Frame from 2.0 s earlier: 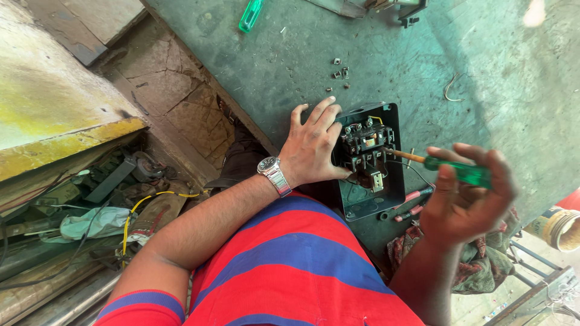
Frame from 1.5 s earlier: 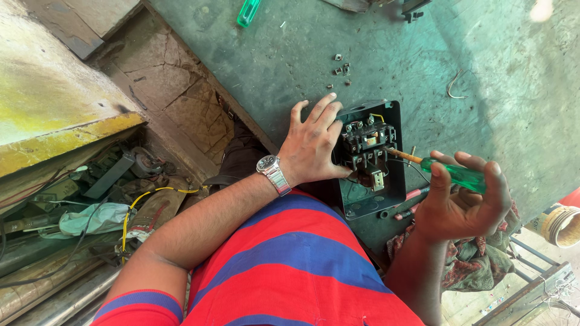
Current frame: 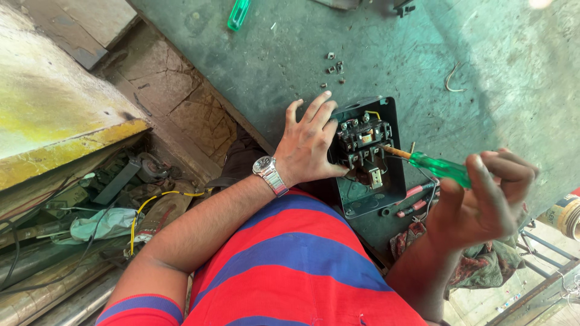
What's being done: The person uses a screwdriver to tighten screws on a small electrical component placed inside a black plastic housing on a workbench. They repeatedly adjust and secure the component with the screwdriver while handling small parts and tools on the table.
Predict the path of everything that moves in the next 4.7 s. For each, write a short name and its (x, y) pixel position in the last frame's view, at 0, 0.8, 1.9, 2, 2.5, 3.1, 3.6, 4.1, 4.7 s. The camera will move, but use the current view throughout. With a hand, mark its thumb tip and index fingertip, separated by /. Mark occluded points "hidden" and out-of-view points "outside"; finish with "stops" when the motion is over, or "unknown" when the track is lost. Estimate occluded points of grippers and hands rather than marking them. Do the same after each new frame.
green-handled screwdriver with orange-sleeved shaft: (419, 159) (419, 159) (412, 160) (412, 159) (432, 152) (437, 164) (437, 170) (415, 170) (407, 169)
left hand: (348, 170)/(332, 127) (348, 170)/(330, 128) (348, 171)/(330, 127) (347, 169)/(329, 126) (348, 174)/(334, 117) (335, 146)/(340, 143) (336, 141)/(335, 139) (336, 140)/(337, 134) (335, 139)/(347, 131)
right hand: (446, 183)/(471, 155) (455, 180)/(472, 153) (445, 182)/(450, 159) (450, 177)/(455, 155) (445, 152)/(502, 147) (444, 168)/(502, 175) (439, 172)/(504, 177) (414, 169)/(468, 170) (412, 174)/(443, 179)

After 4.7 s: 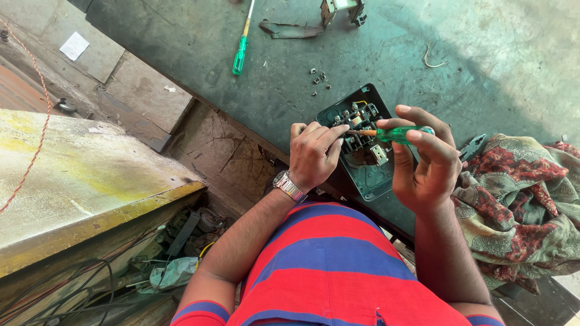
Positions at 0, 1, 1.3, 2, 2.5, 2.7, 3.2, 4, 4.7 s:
green-handled screwdriver with orange-sleeved shaft: (384, 134) (373, 130) (378, 127) (381, 124) (373, 141) (368, 139) (356, 134) (356, 135) (504, 188)
left hand: (341, 138)/(347, 127) (341, 142)/(344, 125) (343, 142)/(340, 142) (343, 144)/(340, 142) (342, 146)/(336, 144) (343, 144)/(336, 141) (347, 145)/(339, 138) (342, 148)/(345, 134) (311, 157)/(309, 147)
right hand: (396, 140)/(413, 130) (378, 135)/(386, 124) (395, 129)/(387, 114) (399, 107)/(401, 97) (405, 167)/(412, 156) (389, 139)/(394, 157) (398, 124)/(399, 147) (406, 118)/(405, 147) (562, 186)/(505, 160)

